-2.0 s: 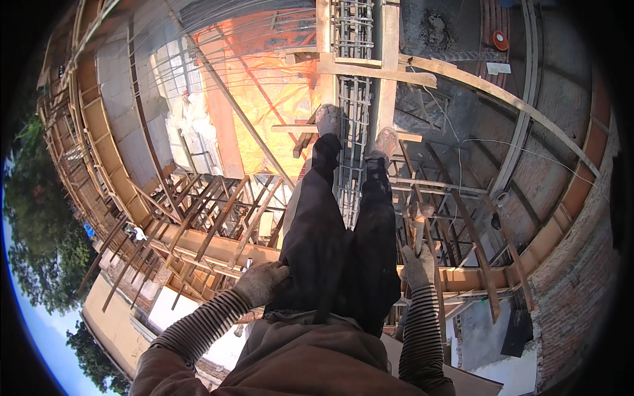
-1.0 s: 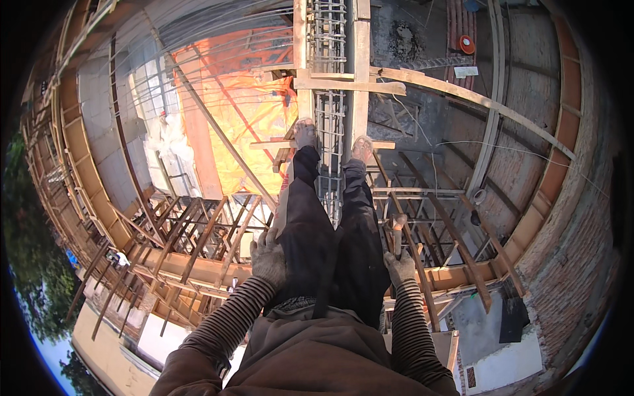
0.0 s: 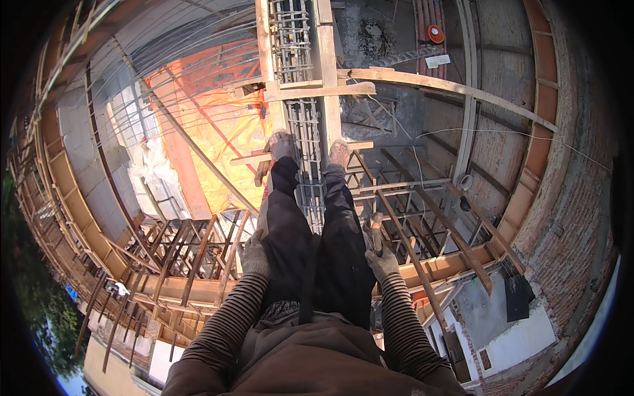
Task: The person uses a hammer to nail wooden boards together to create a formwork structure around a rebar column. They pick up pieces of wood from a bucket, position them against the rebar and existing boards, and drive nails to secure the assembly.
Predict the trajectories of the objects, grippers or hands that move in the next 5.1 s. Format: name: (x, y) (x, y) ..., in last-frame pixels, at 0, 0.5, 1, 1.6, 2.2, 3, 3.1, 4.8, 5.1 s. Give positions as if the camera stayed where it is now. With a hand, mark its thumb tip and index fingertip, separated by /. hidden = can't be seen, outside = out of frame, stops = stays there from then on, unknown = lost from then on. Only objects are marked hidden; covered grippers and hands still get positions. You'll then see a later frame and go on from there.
ball-peen hammer: (376, 232) (373, 232) (372, 230) (370, 229) (371, 229) (336, 171) (338, 166) (364, 90) (349, 98)
left hand: (261, 244)/(262, 234) (262, 249)/(269, 241) (262, 248)/(267, 241) (262, 250)/(264, 242) (261, 269)/(260, 260) (300, 219)/(301, 215) (305, 212)/(306, 208) (327, 91)/(329, 86) (327, 93)/(329, 88)
right hand: (369, 253)/(376, 257) (366, 254)/(377, 258) (364, 254)/(376, 255) (364, 253)/(376, 253) (365, 253)/(377, 253) (310, 212)/(322, 204) (314, 205)/(325, 197) (355, 112)/(357, 105) (349, 121)/(348, 113)

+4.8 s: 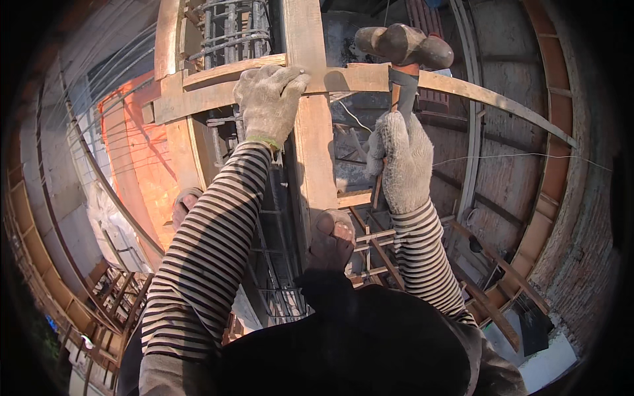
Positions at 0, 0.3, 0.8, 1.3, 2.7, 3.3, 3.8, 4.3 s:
ball-peen hammer: (404, 71) (361, 93) (360, 80) (365, 89) (388, 103) (339, 85) (370, 120) (348, 17)
small steel nail: (305, 72) (305, 78) hidden hidden (296, 83) stops
left hand: (297, 88)/(302, 76) (298, 93)/(302, 80) (303, 95)/(302, 80) (299, 91)/(295, 83) (274, 100)/(263, 70) (270, 102)/(261, 72) (274, 102)/(265, 73) (280, 100)/(262, 72)
right hand: (380, 137)/(384, 115) (361, 163)/(361, 140) (360, 143)/(366, 125) (349, 158)/(354, 136) (357, 148)/(373, 126) (346, 134)/(358, 125) (351, 163)/(364, 138) (379, 115)/(375, 81)

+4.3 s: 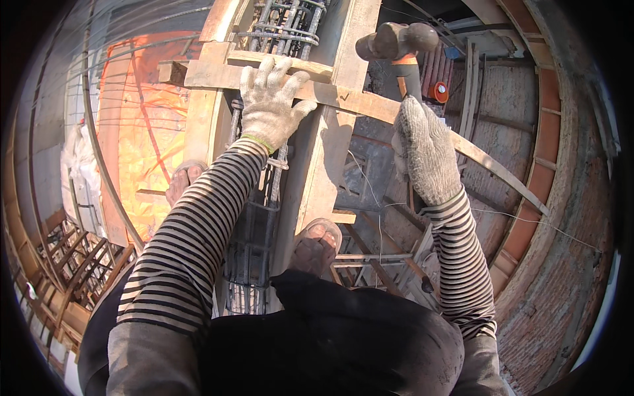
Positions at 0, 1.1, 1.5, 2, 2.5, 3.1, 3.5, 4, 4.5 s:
ball-peen hammer: (404, 59) (452, 52) (412, 82) (428, 156) (363, 119) (400, 136) (330, 134) (357, 89) (359, 131)
left hand: (309, 105)/(302, 73) (296, 104)/(298, 73) (300, 107)/(295, 76) (296, 70)/(288, 51) (298, 64)/(284, 53) (292, 65)/(284, 55) (269, 69)/(272, 62) (289, 65)/(274, 56) (285, 69)/(273, 55)
right hand: (401, 148)/(403, 119) (397, 161)/(409, 125) (391, 158)/(394, 138) (385, 164)/(385, 159) (361, 156)/(368, 150) (366, 160)/(368, 153) (349, 146)/(369, 127) (358, 120)/(371, 119) (352, 165)/(356, 166)

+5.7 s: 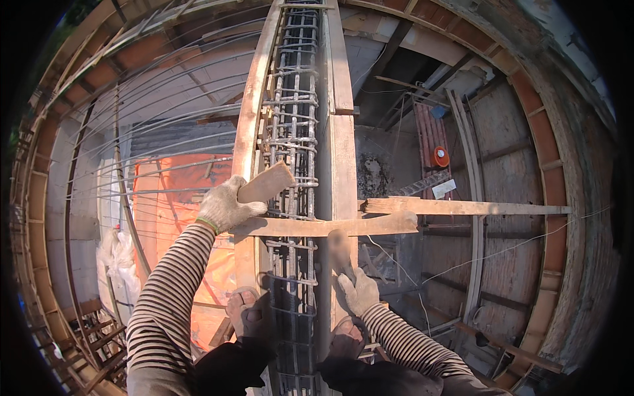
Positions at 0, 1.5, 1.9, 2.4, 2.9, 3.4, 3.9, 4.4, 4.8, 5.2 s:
ball-peen hammer: (343, 257) outside (503, 383) outside outside outside outside outside hidden hidden
right hand: (340, 277)/(351, 275) outside outside unknown

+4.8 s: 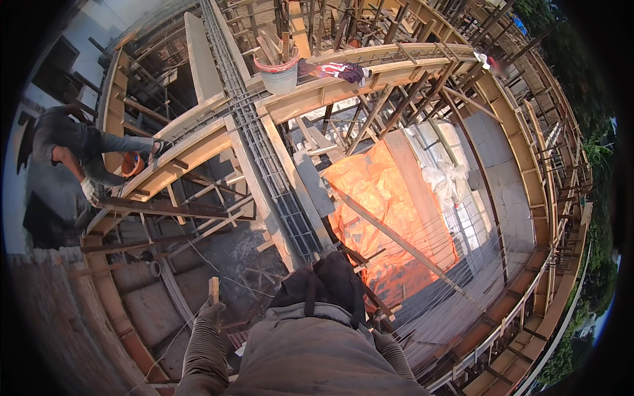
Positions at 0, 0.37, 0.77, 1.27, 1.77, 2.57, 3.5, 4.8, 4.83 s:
ball-peen hammer: (378, 321) (376, 270) (369, 203) (312, 95) (332, 149) (301, 189) (302, 186) (304, 117) (303, 115)
short flat wooden block: (214, 292) (219, 252) (272, 155) (292, 105) (314, 157) (286, 190) (288, 185) (287, 120) (286, 118)
long narrow wooden strip: hidden hidden hidden hidden hidden (267, 53) (265, 56) (240, 91) (243, 93)
left hand: (224, 305)/(219, 304) (228, 267)/(218, 265) (276, 169)/(261, 164) (299, 110)/(302, 120) (257, 119)/(252, 128) (275, 72)/(273, 71) (255, 53)/(254, 50) (220, 76)/(223, 83) (225, 80)/(228, 87)
right hand: (372, 329)/(372, 339) (364, 305)/(367, 311) (358, 220)/(364, 230) (287, 115)/(300, 114) (311, 162)/(323, 162) (282, 192)/(287, 200) (285, 188)/(289, 193) (285, 122)/(292, 127) (284, 120)/(291, 125)

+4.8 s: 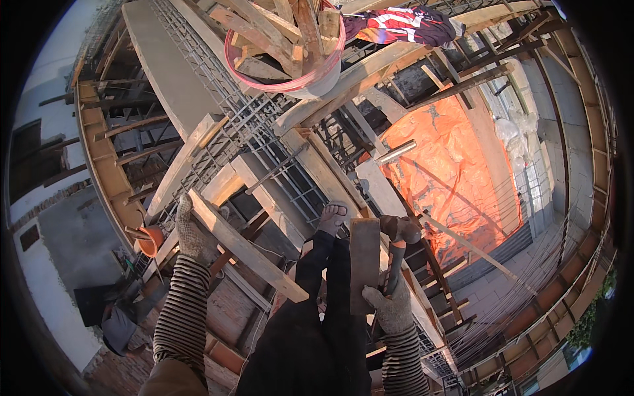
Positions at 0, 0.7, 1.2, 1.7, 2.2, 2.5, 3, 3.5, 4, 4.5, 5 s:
ball-peen hammer: (398, 247) (370, 261) (355, 234) (359, 223) (365, 241) (396, 282) (375, 334) (356, 340) (403, 323) (350, 352) (311, 378)
short flat wooden block: (365, 263) (340, 281) (329, 256) (283, 208) (263, 255) (237, 281) (249, 250) (261, 231) (251, 300) (260, 214) (394, 144)
long narrow wooden strip: (247, 249) (314, 322) (303, 295) (274, 261) (264, 269) (242, 290) (236, 283) (260, 266) (252, 324) (228, 260) (401, 135)
left hand: (185, 196)/(204, 199) (293, 262)/(317, 269) (303, 268)/(314, 263) (295, 248)/(291, 240) (273, 289)/(263, 271) (248, 300)/(235, 291) (250, 277)/(247, 264) (268, 274)/(260, 250) (266, 326)/(251, 310) (252, 241)/(255, 223) (399, 152)/(395, 137)
right hand: (365, 291)/(378, 283) (342, 304)/(348, 290) (333, 279)/(349, 270) (345, 257)/(356, 258) (354, 274)/(365, 277) (383, 302)/(388, 307) (362, 347)/(362, 354) (340, 356)/(344, 362) (390, 344)/(390, 346) (329, 365)/(327, 370) (293, 381)/(284, 378)

